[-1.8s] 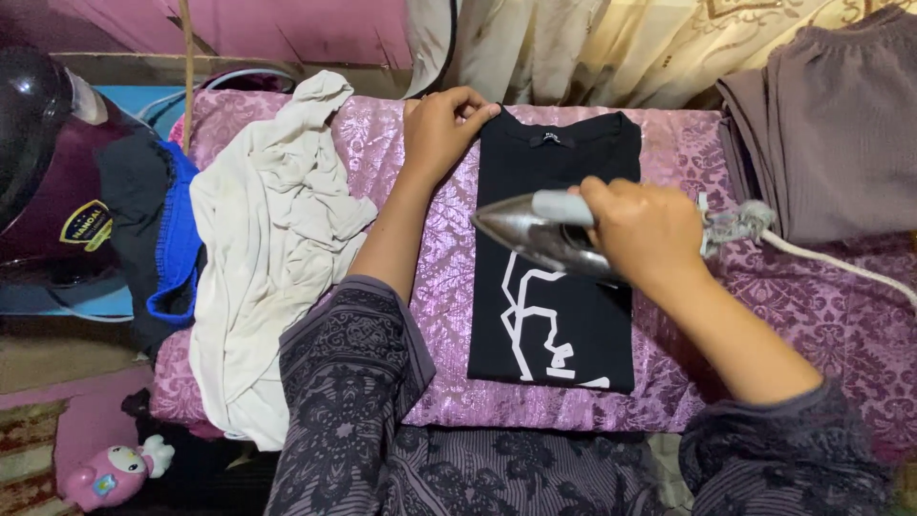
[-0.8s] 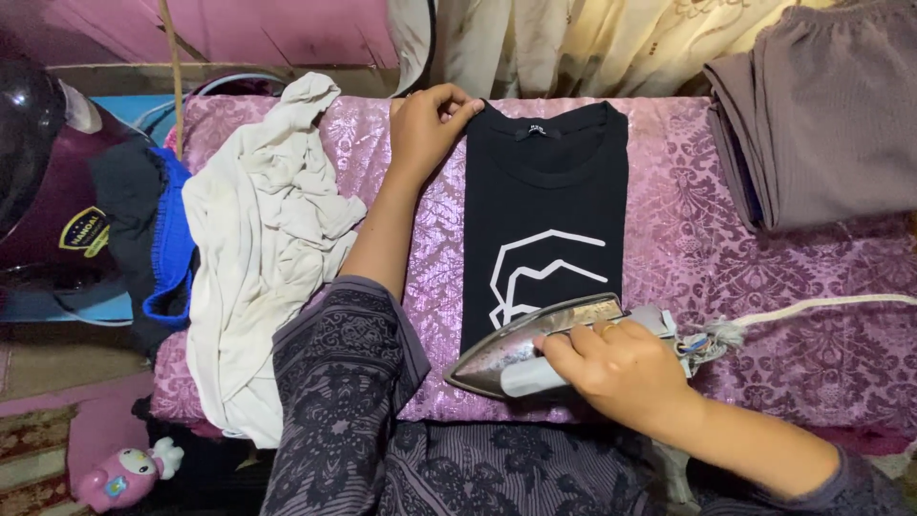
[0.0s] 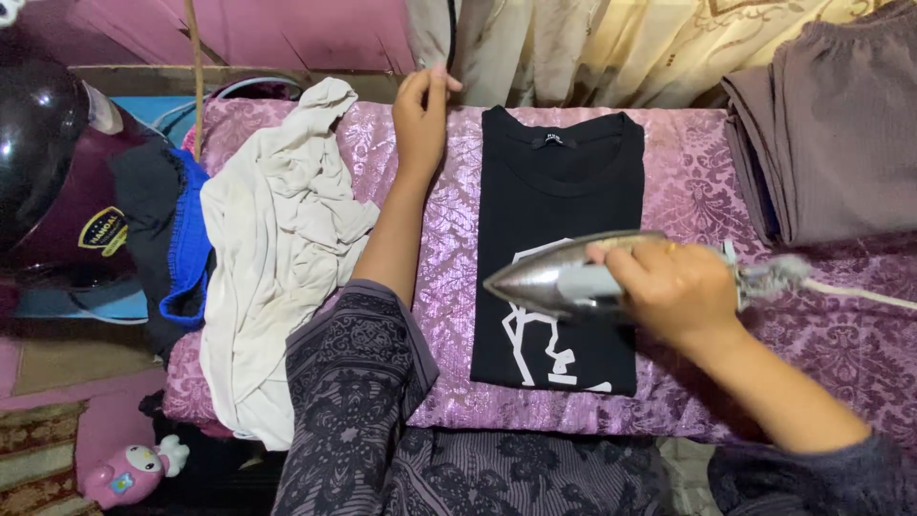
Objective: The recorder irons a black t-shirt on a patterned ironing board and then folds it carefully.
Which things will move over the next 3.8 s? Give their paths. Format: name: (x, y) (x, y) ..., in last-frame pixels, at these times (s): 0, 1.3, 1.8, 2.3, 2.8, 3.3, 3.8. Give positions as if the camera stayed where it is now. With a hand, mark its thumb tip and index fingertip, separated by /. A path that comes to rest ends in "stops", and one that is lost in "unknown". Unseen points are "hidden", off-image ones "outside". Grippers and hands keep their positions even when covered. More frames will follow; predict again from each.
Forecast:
metal clothes iron with grey handle: (595, 280) (623, 170) (651, 142) (657, 179) (651, 237) (558, 230) (582, 339)
left hand: (439, 68)/(451, 87) (402, 62)/(409, 73) (405, 61)/(411, 72) stops
right hand: (600, 256)/(619, 266) (639, 136)/(656, 137) (693, 97)/(701, 93) (686, 145)/(715, 139) (670, 212)/(712, 199) (556, 217)/(572, 200) (596, 335)/(596, 316)

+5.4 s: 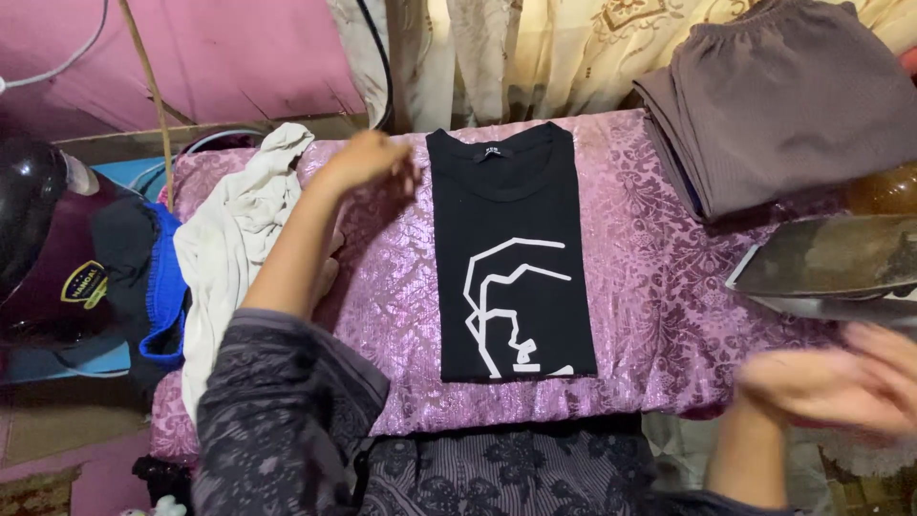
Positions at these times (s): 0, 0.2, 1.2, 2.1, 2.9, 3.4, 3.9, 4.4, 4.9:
metal clothes iron with grey handle: (838, 269) (838, 269) (838, 269) (838, 269) (838, 269) (838, 269) (680, 257) (518, 245) (505, 254)
black t-shirt with white print: (512, 255) (512, 255) (511, 230) (506, 246) (505, 226) (465, 203) stops
left hand: (413, 146)/(406, 173) (428, 207)/(425, 231) (440, 192)/(422, 181) (421, 251)/(410, 231) (429, 184)/(434, 175) stops
right hand: (785, 336)/(830, 338) (637, 247)/(642, 240) (587, 191)/(599, 171) (595, 245)/(612, 214) (561, 185)/(584, 159) unknown

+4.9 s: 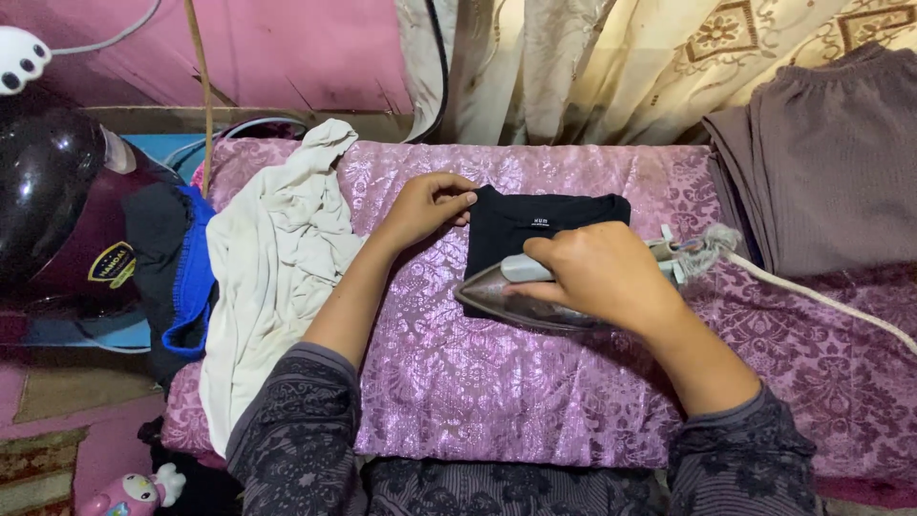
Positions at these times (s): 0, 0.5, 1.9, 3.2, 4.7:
metal clothes iron with grey handle: (555, 287) (555, 291) (596, 241) (568, 233) (562, 240)
left hand: (473, 198)/(478, 193) (472, 197)/(477, 193) (471, 198)/(472, 189) (443, 161)/(462, 176) (445, 164)/(463, 178)
right hand: (514, 292)/(548, 263) (527, 293)/(544, 268) (621, 233)/(627, 211) (578, 213)/(591, 205) (573, 231)/(577, 213)

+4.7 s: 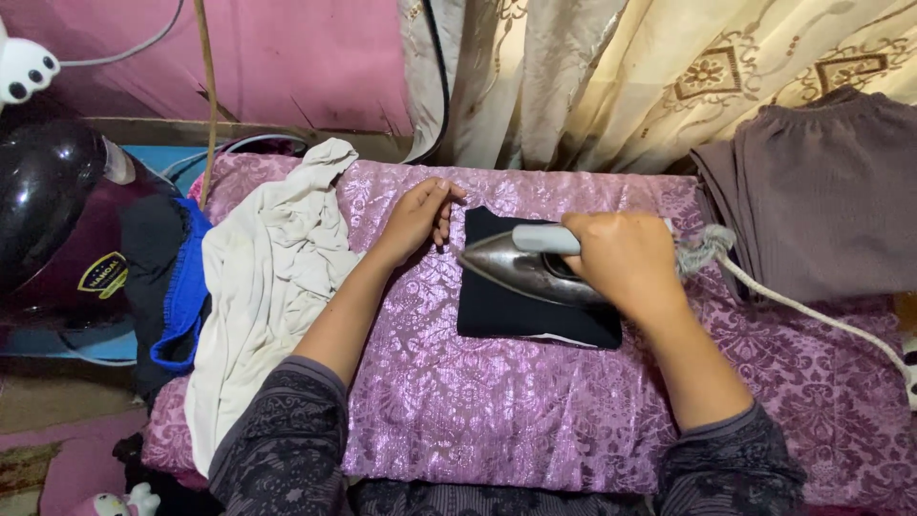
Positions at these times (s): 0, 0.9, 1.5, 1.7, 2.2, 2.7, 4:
metal clothes iron with grey handle: (556, 262) (556, 259) (611, 273) (574, 310) (540, 306) (550, 271) (548, 254)
left hand: (444, 185)/(461, 199) (446, 186)/(461, 199) (469, 212)/(469, 214) (471, 215)/(470, 216) (468, 211)/(467, 207) (468, 210)/(469, 211) (419, 168)/(455, 188)
right hand: (567, 253)/(570, 237) (567, 238)/(578, 232) (634, 247)/(634, 221) (575, 313)/(577, 275) (546, 309)/(553, 280) (557, 263)/(576, 249) (558, 245)/(568, 223)

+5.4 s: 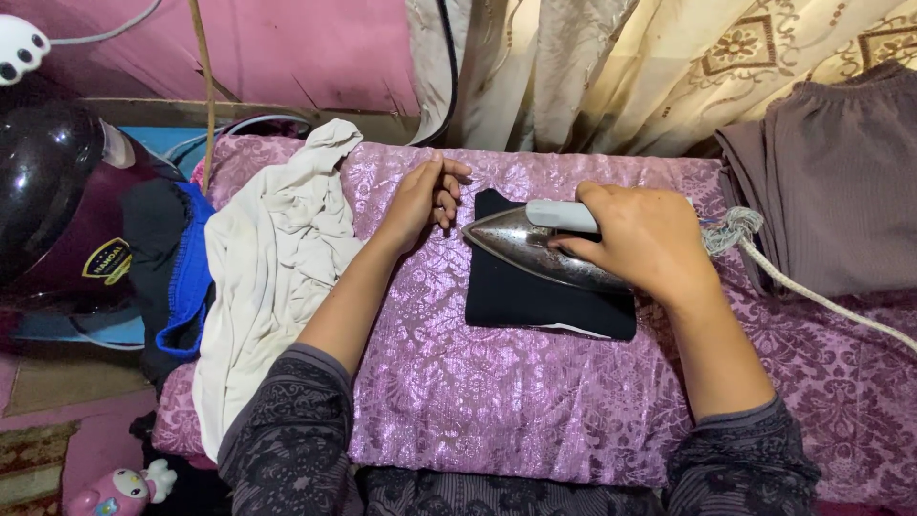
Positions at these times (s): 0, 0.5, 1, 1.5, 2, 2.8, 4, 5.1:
metal clothes iron with grey handle: (563, 241) (562, 241) (562, 241) (570, 233) (576, 229) (607, 198) (556, 292) (555, 291)
left hand: (434, 153)/(465, 174) (436, 153)/(465, 174) (437, 154)/(466, 174) (439, 157)/(465, 175) (441, 158)/(465, 175) (442, 159)/(465, 175) (442, 161)/(463, 176) (450, 169)/(466, 175)
right hand: (557, 245)/(589, 210) (578, 238)/(589, 211) (577, 233)/(590, 214) (589, 208)/(604, 204) (601, 206)/(618, 202) (637, 176)/(656, 176) (562, 272)/(561, 244) (567, 271)/(561, 242)

